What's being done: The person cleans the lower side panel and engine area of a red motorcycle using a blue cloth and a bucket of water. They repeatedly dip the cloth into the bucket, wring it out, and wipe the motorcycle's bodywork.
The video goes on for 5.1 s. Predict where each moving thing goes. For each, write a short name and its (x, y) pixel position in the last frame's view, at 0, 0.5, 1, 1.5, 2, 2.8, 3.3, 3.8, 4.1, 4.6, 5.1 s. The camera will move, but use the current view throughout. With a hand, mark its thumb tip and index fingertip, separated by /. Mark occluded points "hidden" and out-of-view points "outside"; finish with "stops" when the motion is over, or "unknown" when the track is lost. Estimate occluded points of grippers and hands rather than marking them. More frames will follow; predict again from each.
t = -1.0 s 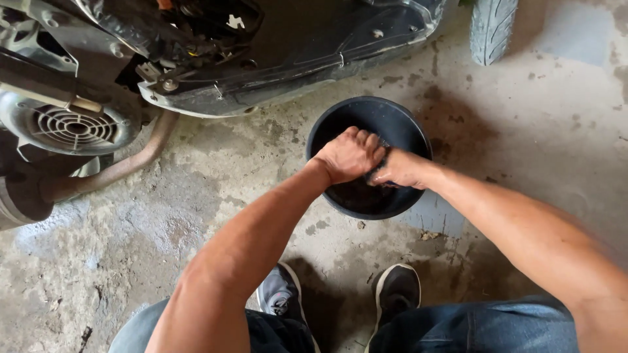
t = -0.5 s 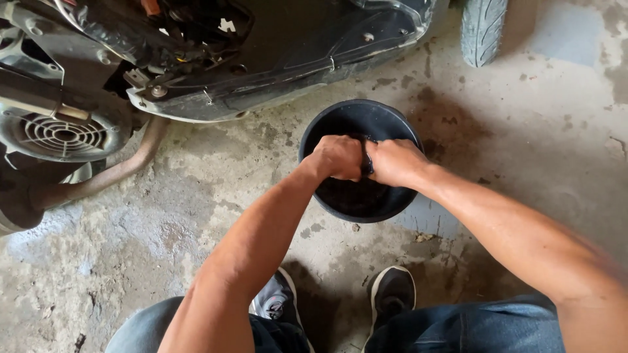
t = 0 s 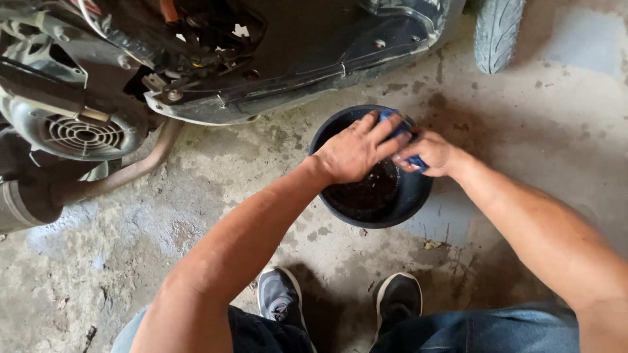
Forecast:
blue cloth: (404, 137) (386, 163) (390, 150) (380, 162) (390, 176) (380, 159) (373, 158) (372, 159) (392, 153) (379, 159) (378, 162)
left hand: (377, 154)/(403, 134) (378, 161)/(380, 158) (392, 169)/(406, 155) (372, 156)/(374, 152) (380, 156)/(385, 147) (374, 151)/(379, 144) (363, 148)/(363, 148) (358, 160)/(363, 151) (376, 147)/(388, 128) (367, 151)/(367, 148) (366, 169)/(365, 160)
right hand: (391, 164)/(393, 153) (374, 184)/(381, 180) (383, 163)/(389, 163) (365, 180)/(375, 183) (370, 180)/(377, 178) (367, 173)/(379, 175) (356, 179)/(370, 178) (364, 176)/(372, 164) (372, 164)/(378, 162) (372, 175)/(380, 177) (367, 177)/(379, 156)

